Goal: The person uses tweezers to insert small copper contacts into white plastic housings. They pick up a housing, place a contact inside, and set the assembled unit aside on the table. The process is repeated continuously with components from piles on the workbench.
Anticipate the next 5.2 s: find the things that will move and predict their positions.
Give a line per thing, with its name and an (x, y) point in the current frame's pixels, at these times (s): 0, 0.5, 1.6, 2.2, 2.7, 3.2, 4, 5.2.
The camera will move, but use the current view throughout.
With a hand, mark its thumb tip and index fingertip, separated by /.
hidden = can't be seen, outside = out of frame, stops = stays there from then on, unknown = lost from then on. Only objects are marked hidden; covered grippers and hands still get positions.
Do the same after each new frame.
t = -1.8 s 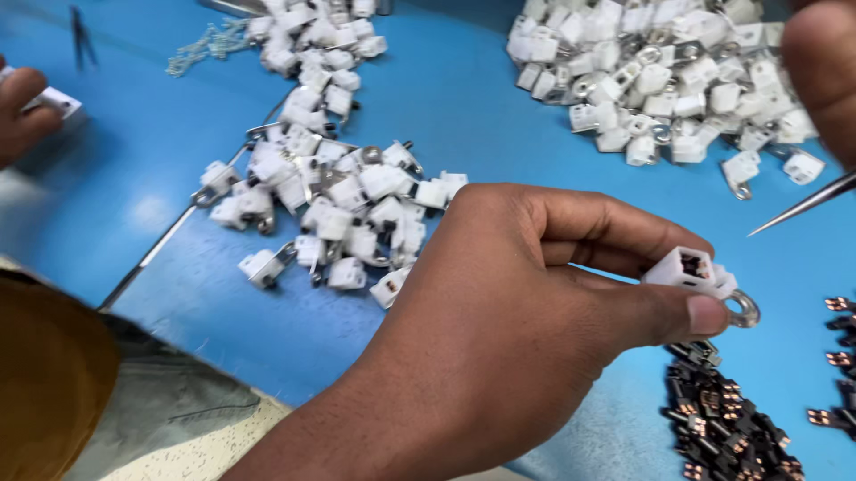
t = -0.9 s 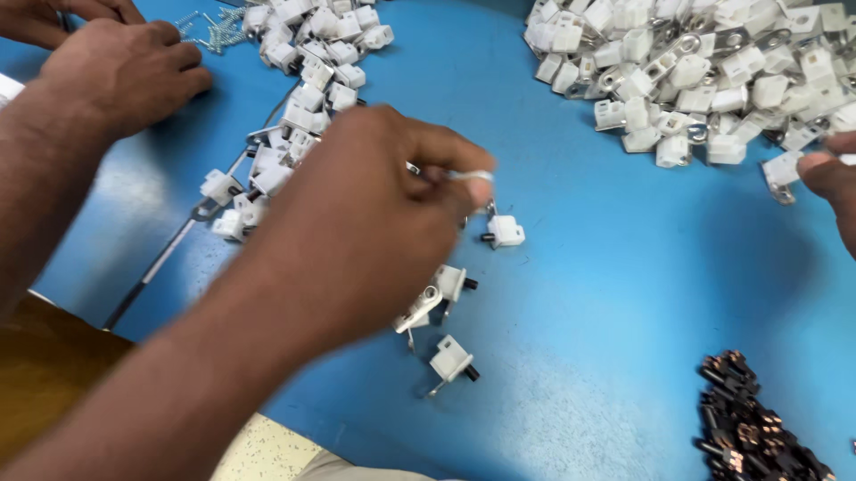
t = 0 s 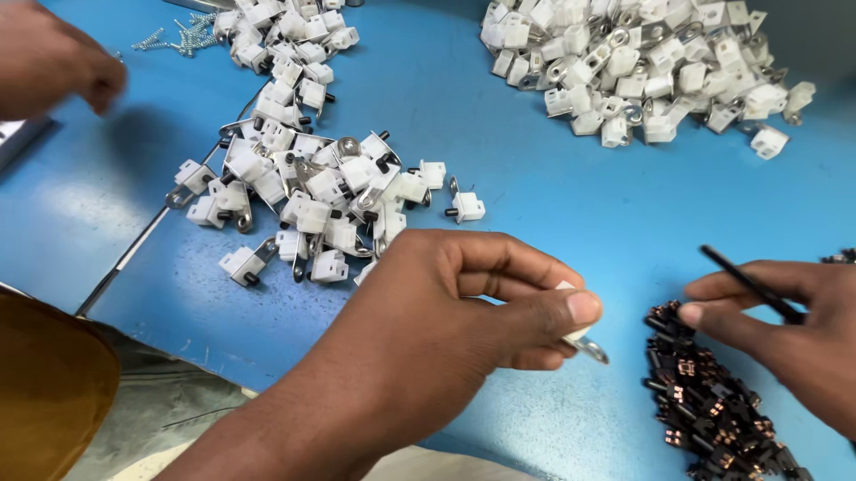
dark metal tweezers: (756, 286) (772, 251) (764, 148) (691, 221) (736, 118) (682, 286) (813, 181) hidden
white plastic housing with metal tab: (575, 321) (593, 279) (635, 245) (610, 273) (426, 178) hidden hidden hidden
white plastic housing with metal tab: hidden hidden hidden hidden hidden (587, 277) (607, 243) (626, 225)
black plunger with copper contacts: hidden (696, 273) (639, 234) hidden hidden hidden hidden hidden
black plunger with copper contacts: hidden hidden hidden hidden hidden hidden (669, 203) (650, 212)
left hand: (588, 303)/(579, 321) (616, 306)/(600, 288) (654, 278)/(637, 259) (645, 298)/(633, 268) (426, 185)/(427, 172) (598, 291)/(574, 227) (621, 273)/(598, 253) (634, 261)/(609, 237)
right hand: (688, 321)/(710, 310) (694, 280)/(705, 267) (809, 60)/(750, 18) (814, 102)/(658, 141) (693, 138)/(706, 131) (644, 326)/(645, 291) (679, 233)/(691, 231) unknown

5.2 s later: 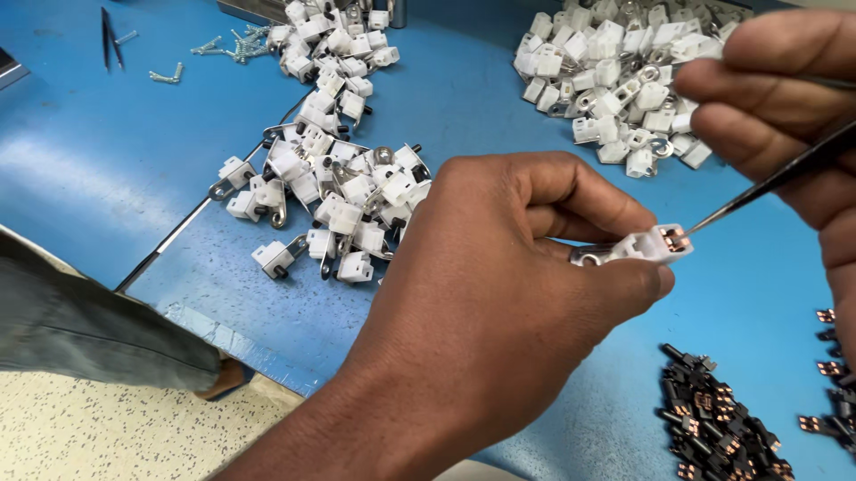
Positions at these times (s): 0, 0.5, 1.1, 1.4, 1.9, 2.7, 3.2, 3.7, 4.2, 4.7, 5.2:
dark metal tweezers: hidden (755, 194) (709, 203) (700, 204) (688, 237) (736, 243) (788, 250) (780, 176) (700, 241) (690, 248) (704, 251)
white plastic housing with metal tab: (651, 247) (586, 239) (469, 159) (416, 161) (410, 157) stops
white plastic housing with metal tab: hidden hidden (651, 213) (655, 226) (622, 259) (647, 273) (634, 272) (649, 250) (629, 270) (601, 253) (614, 269)
black plunger with copper contacts: hidden hidden hidden hidden hidden hidden (651, 260) (651, 242) hidden hidden hidden
left hand: (656, 285)/(631, 261) (609, 264)/(591, 241) (485, 173)/(476, 156) (432, 178)/(420, 161) (610, 264)/(585, 214) (660, 276)/(655, 281) (655, 292)/(647, 293) (669, 270)/(665, 275) (663, 291)/(660, 286) (612, 242)/(570, 264) (600, 284)/(586, 259)

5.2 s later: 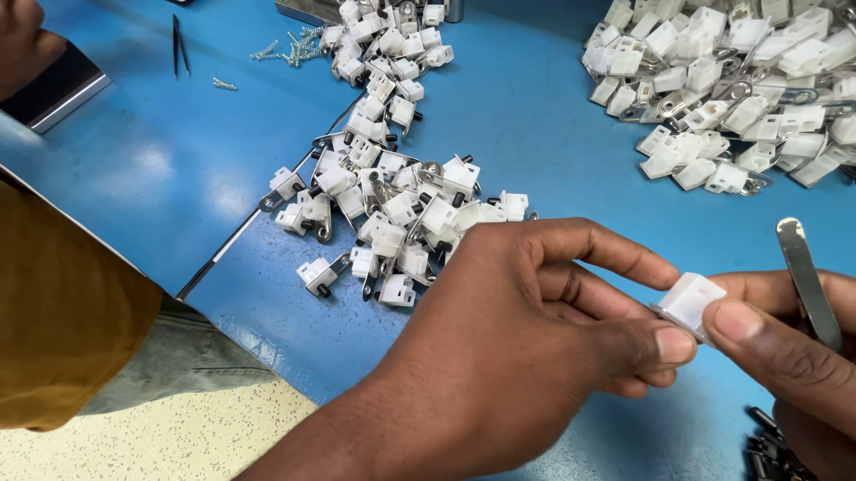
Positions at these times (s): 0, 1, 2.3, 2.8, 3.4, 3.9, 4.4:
dark metal tweezers: (809, 285) (737, 250) (705, 273) (708, 291) (699, 303) (708, 292) (707, 306)
white plastic housing with metal tab: (690, 303) (638, 256) (601, 305) (604, 328) (598, 336) (608, 323) (604, 336)
left hand: (675, 339)/(658, 299) (630, 280)/(607, 268) (640, 346)/(586, 338) (645, 381)/(589, 362) (641, 388)/(571, 371) (651, 371)/(592, 358) (650, 388)/(586, 372)
right hand: (729, 315)/(719, 316) (680, 285)/(674, 267) (652, 293)/(658, 303) (638, 313)/(653, 321) (625, 323)/(629, 315) (647, 312)/(652, 313) (640, 324)/(643, 314)

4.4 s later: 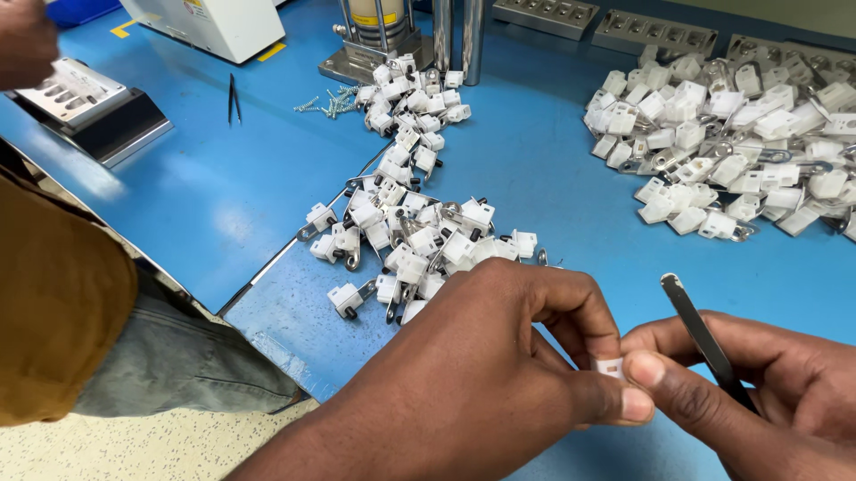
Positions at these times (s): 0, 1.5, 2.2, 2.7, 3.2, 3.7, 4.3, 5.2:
dark metal tweezers: (709, 345) (728, 326) (732, 310) (749, 350) (825, 351) (822, 391) (817, 439) outside
white plastic housing with metal tab: (610, 367) (638, 321) (640, 301) (648, 333) (544, 218) hidden hidden (528, 197)
white plastic housing with metal tab: hidden hidden hidden hidden hidden (666, 204) (655, 254) (701, 353)
left hand: (651, 406)/(593, 393) (626, 329)/(612, 289) (610, 293)/(608, 304) (635, 296)/(643, 311) (552, 230)/(540, 222) (665, 230)/(637, 184) (634, 276)/(618, 261) (707, 377)/(688, 362)
right hand: (645, 360)/(648, 352) (661, 341)/(658, 339) (672, 329)/(662, 333) (679, 370)/(682, 373) (746, 361)/(731, 369) outside (739, 460)/(773, 457) (838, 348)/(843, 362)

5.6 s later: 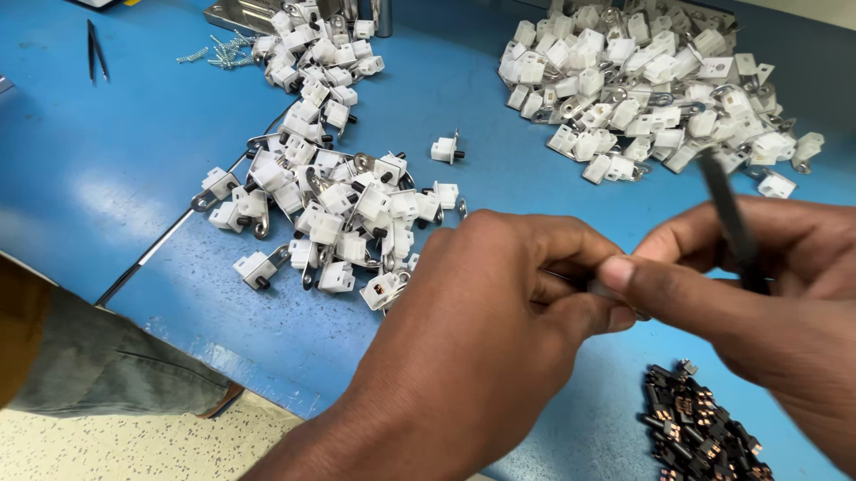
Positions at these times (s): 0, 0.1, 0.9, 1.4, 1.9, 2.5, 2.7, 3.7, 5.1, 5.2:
dark metal tweezers: (733, 224) (708, 229) (728, 227) (685, 151) (670, 253) (784, 310) (849, 226) (758, 203) (697, 326) (693, 343)
white plastic housing with metal tab: (602, 287) (604, 288) (631, 296) (431, 181) (414, 204) stops
white plastic housing with metal tab: hidden hidden hidden (631, 163) (598, 266) (588, 322) (597, 292) (659, 260) (430, 133) (430, 133)
white plastic housing with metal tab: hidden hidden hidden hidden hidden hidden hidden hidden (626, 345) (628, 385)
black plunger with copper contacts: (598, 283) (599, 283) (634, 283) hidden hidden hidden hidden hidden hidden hidden
black plunger with copper contacts: hidden hidden hidden hidden hidden (703, 336) (705, 258) (664, 244) (423, 131) (415, 128)
left hand: (606, 306)/(619, 296) (603, 303)/(620, 290) (618, 318)/(622, 328) (449, 181)/(456, 175) (605, 317)/(589, 282) (636, 362)/(605, 349) (636, 340)/(597, 320) (710, 304)/(669, 295) (627, 361)/(630, 287) (623, 414)/(614, 374)
right hand: (651, 274)/(670, 278) (649, 273)/(666, 274) (840, 108)/(696, 129) (650, 161)/(654, 155) (649, 289)/(650, 291) (693, 318)/(727, 342) (731, 262)/(746, 309) (817, 88)/(728, 73) (704, 351)/(692, 381) (673, 375)/(685, 387)

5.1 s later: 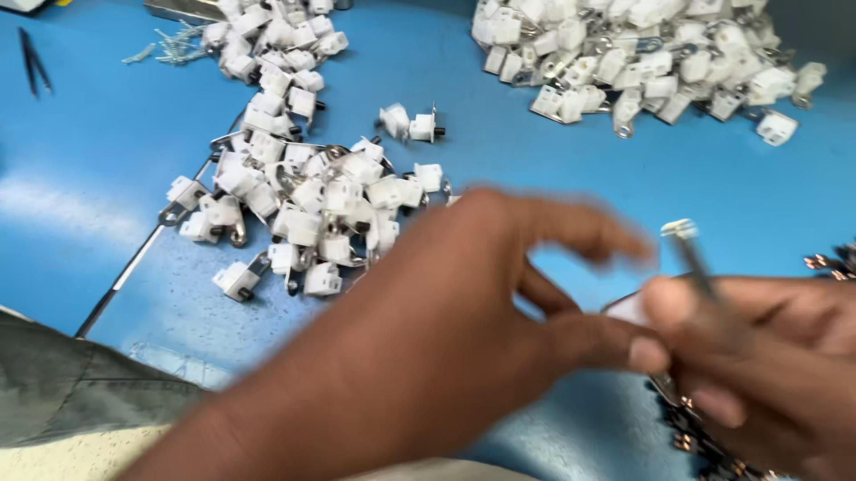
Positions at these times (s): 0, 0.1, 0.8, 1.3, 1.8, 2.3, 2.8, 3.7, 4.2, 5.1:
dark metal tweezers: (702, 281) (699, 298) (787, 275) (804, 212) (730, 212) (781, 173) (749, 192) (815, 307) (746, 251) (791, 199)
white plastic housing with metal tab: (631, 314) (636, 354) (612, 305) (641, 280) (622, 308) (653, 263) (505, 190) (341, 160) stops
white plastic housing with metal tab: hidden hidden hidden hidden hidden hidden hidden (569, 331) (577, 330) (578, 255)
black plunger with copper contacts: hidden hidden hidden (664, 274) (665, 265) (667, 249) hidden hidden hidden hidden
black plunger with copper contacts: hidden hidden hidden hidden hidden hidden hidden hidden (647, 319) (606, 248)
left hand: (633, 340)/(631, 258) (633, 393)/(621, 348) (632, 333)/(600, 317) (666, 311)/(638, 289) (638, 335)/(637, 305) (687, 294)/(669, 266) (550, 201)/(546, 203) (644, 365)/(611, 352) (634, 374)/(608, 355) (631, 294)/(603, 261)
right hand: (711, 305)/(700, 336) (680, 332)/(693, 342) (720, 304)/(734, 308) (711, 276)/(701, 250) (687, 284)/(707, 266) outside/(753, 35) (731, 75)/(688, 100) (708, 330)/(728, 314) (666, 285)/(691, 279) (664, 237)/(666, 187)

